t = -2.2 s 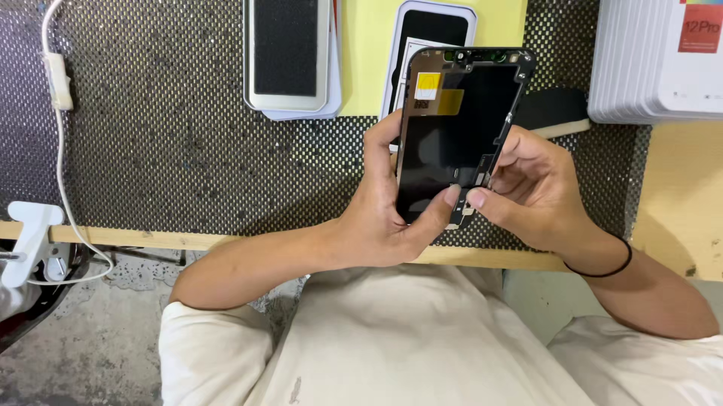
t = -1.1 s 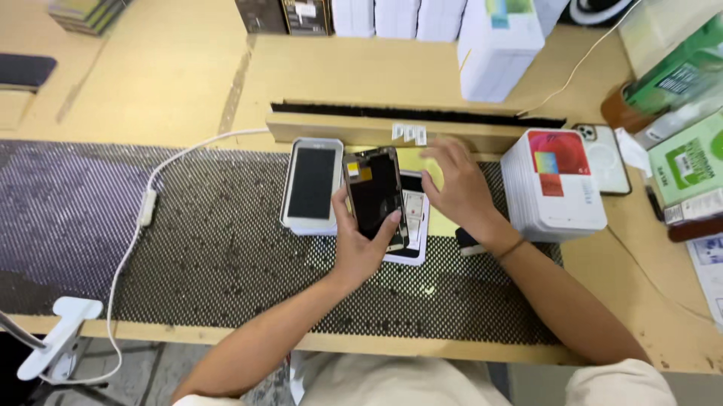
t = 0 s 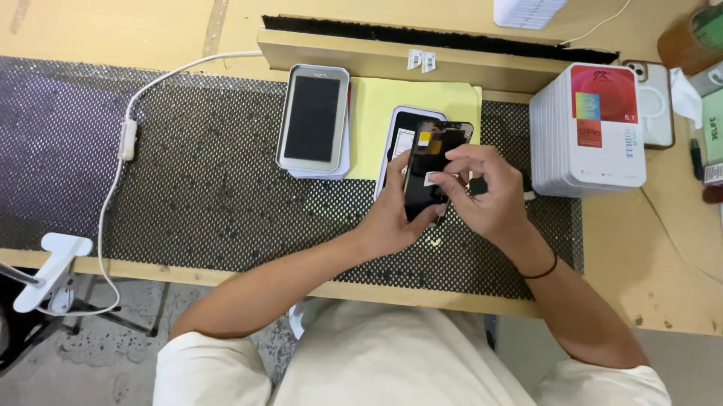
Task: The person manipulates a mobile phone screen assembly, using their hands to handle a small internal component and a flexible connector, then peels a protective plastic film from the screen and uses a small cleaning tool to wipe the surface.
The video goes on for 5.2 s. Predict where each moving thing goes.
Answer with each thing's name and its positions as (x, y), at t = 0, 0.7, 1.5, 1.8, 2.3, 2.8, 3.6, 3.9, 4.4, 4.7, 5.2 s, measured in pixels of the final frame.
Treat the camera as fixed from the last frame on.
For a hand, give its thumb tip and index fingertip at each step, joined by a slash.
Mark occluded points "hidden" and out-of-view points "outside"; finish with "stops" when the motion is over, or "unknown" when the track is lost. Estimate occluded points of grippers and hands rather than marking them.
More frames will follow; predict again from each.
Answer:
phone screen assembly: (435, 169) (438, 175) (446, 150) (428, 157) (414, 156) (412, 157) (400, 126) (400, 126) (400, 126) hidden hidden
small white barcode sticker: (433, 179) (427, 178) (442, 142) (424, 146) (411, 146) (409, 148) (409, 149) hidden hidden hidden hidden
red and white tin lid with foam lining: (313, 117) (313, 117) (313, 117) (313, 117) (313, 117) (313, 117) (330, 97) (418, 136) (425, 148) (417, 157) (408, 157)
left hand: (438, 202)/(422, 145) (441, 210)/(418, 155) (409, 158)/(403, 117) (392, 164)/(397, 134) (398, 177)/(398, 154) (388, 179)/(398, 153) (357, 132)/(315, 97) (398, 146)/(424, 141) (411, 163)/(409, 146) (394, 167)/(387, 151) (383, 168)/(375, 146)
right hand: (435, 171)/(448, 156) (442, 170)/(470, 139) (464, 144)/(475, 114) (438, 153)/(454, 126) (423, 155)/(440, 128) (431, 162)/(425, 146) (435, 167)/(429, 151) (443, 165)/(452, 116) (436, 170)/(453, 133) (423, 180)/(441, 142) (409, 179)/(427, 141)

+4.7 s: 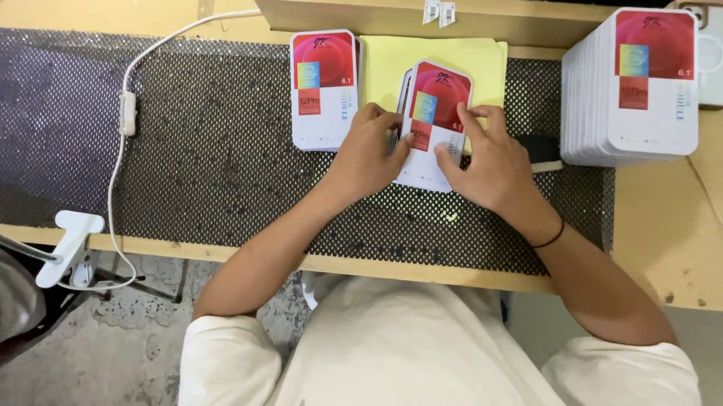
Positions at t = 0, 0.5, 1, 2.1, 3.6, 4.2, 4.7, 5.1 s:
red and white tin lid with foam lining: (434, 126) (424, 127) (423, 127) (421, 126) (665, 80) stops
red and white tin lid with foam lining: (323, 89) (323, 89) (323, 89) (323, 89) (319, 88) (403, 136) (405, 138) (393, 112)
left hand: (408, 139)/(401, 121) (396, 140)/(387, 115) (386, 147)/(386, 114) (395, 142)/(403, 96) (365, 107)/(304, 75) (439, 175)/(394, 124) (447, 201)/(388, 136) (416, 160)/(378, 139)
right hand: (439, 153)/(460, 110) (425, 152)/(445, 109) (422, 147)/(443, 102) (421, 148)/(445, 105) (437, 170)/(439, 137) (437, 158)/(443, 144) (453, 166)/(443, 164) (440, 162)/(444, 159)

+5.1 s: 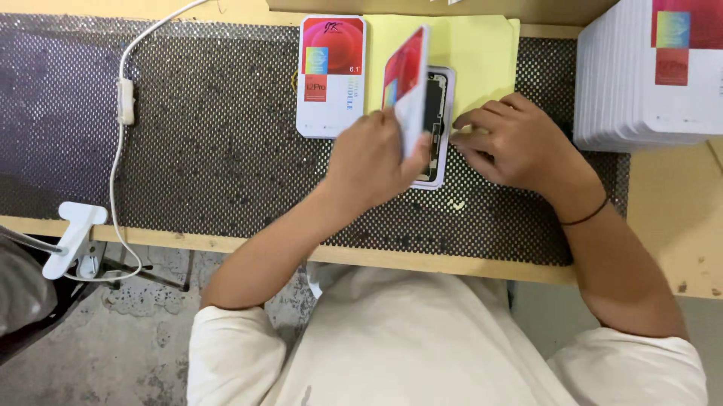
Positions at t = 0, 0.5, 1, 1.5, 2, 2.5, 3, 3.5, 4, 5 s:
phone screen assembly: (430, 124) (430, 124) (426, 120) (439, 107) (482, 93) (480, 100) (458, 99) (446, 102) (446, 99) (435, 88)
red and white tin lid with foam lining: (407, 96) (352, 92) (357, 96) stops
left hand: (429, 146)/(389, 125) (401, 136)/(389, 133) (422, 130)/(397, 133) (417, 127)/(411, 92) (438, 142)/(448, 120) (437, 157)/(448, 122) (449, 169)/(428, 125) (438, 162)/(412, 127) (455, 173)/(418, 119) (451, 166)/(412, 115)
right hand: (453, 149)/(457, 146) (431, 197)/(444, 164) (433, 187)/(441, 150) (442, 177)/(453, 112) (473, 165)/(479, 115) (472, 155)/(490, 108) (478, 165)/(488, 116) (483, 157)/(471, 158) (484, 157)/(475, 155) (473, 182)/(471, 178)

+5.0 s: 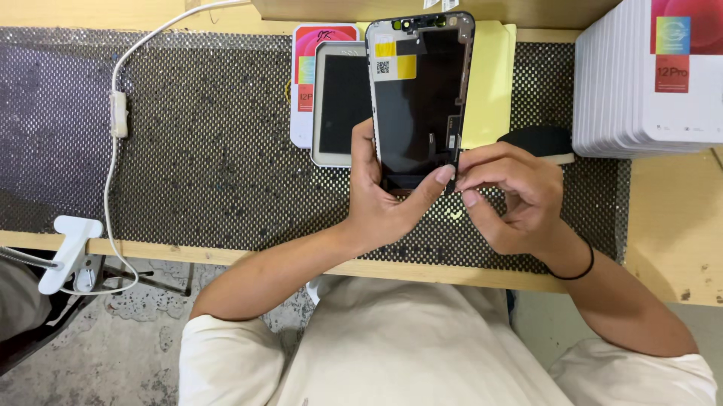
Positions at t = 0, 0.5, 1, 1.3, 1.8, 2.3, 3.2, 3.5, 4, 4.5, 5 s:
phone screen assembly: (419, 101) (420, 103) (421, 104) (417, 101) (420, 100) (416, 99) (418, 94) (426, 94) (434, 102) (439, 106) (437, 109)
left hand: (443, 176)/(402, 124) (427, 166)/(397, 122) (430, 166)/(400, 124) (429, 163)/(397, 123) (446, 178)/(403, 121) (441, 175)/(396, 121) (437, 169)/(393, 111) (436, 171)/(400, 110) (441, 171)/(404, 115) (438, 171)/(408, 123) (431, 163)/(408, 124)
right hand: (466, 191)/(464, 187) (464, 192)/(461, 191) (459, 193)/(456, 194) (459, 196)/(457, 199) (464, 198)/(459, 197) (469, 197)/(461, 202) (476, 184)/(461, 194) (469, 184)/(470, 183) (474, 173)/(476, 165) (466, 170)/(476, 160) (456, 168)/(474, 148)

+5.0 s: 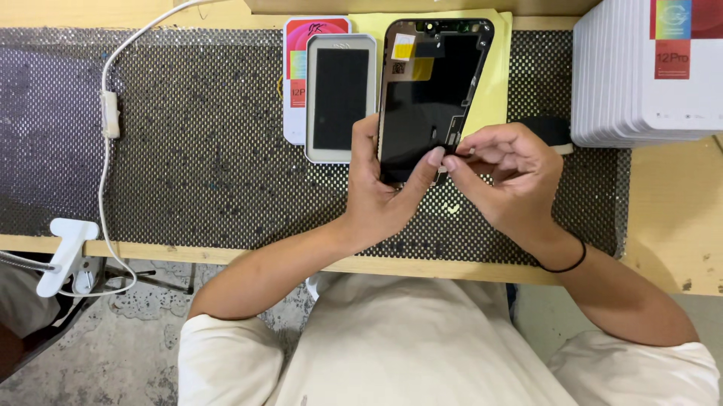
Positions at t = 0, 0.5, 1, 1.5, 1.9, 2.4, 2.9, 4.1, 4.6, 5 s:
phone screen assembly: (430, 101) (430, 99) (427, 99) (424, 99) (449, 110) (456, 116) (453, 117) (434, 104) (439, 108) (441, 108)
left hand: (425, 157)/(401, 118) (430, 160)/(404, 120) (435, 164)/(399, 118) (436, 166)/(399, 116) (435, 182)/(408, 124) (444, 185)/(425, 127) (432, 178)/(418, 129) (423, 151)/(402, 115) (425, 168)/(410, 120) (441, 170)/(409, 118)
right hand: (451, 162)/(470, 140) (450, 158)/(467, 139) (467, 157)/(464, 152) (472, 155)/(466, 156) (473, 170)/(474, 142) (469, 169)/(475, 150) (472, 168)/(472, 150) (459, 159)/(451, 137) (472, 155)/(460, 136) (474, 164)/(465, 146)

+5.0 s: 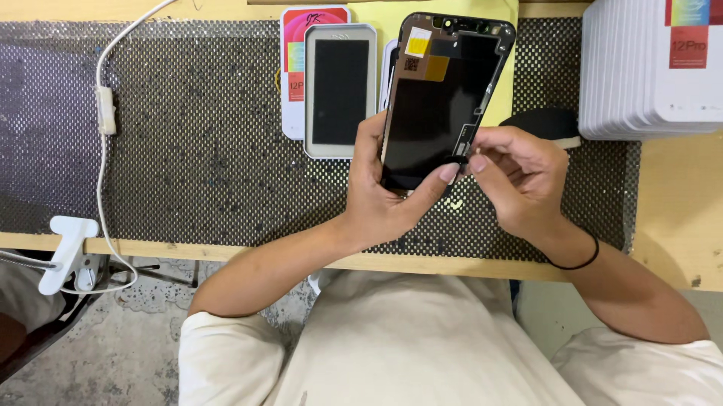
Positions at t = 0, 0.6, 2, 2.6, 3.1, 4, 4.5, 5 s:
phone screen assembly: (444, 101) (434, 104) (460, 116) (443, 110) (437, 103) (446, 103) (477, 153) (500, 115)
left hand: (444, 167)/(410, 113) (442, 170)/(400, 118) (456, 216)/(416, 117) (438, 181)/(405, 127) (434, 168)/(402, 119) (427, 156)/(413, 116) (436, 179)/(464, 162) (459, 172)/(460, 140)
right hand: (478, 159)/(468, 140) (470, 173)/(462, 155) (464, 191)/(455, 175) (472, 179)/(463, 176) (475, 164)/(461, 159) (459, 162)/(466, 155) (523, 116)/(534, 87) (546, 63)/(570, 51)

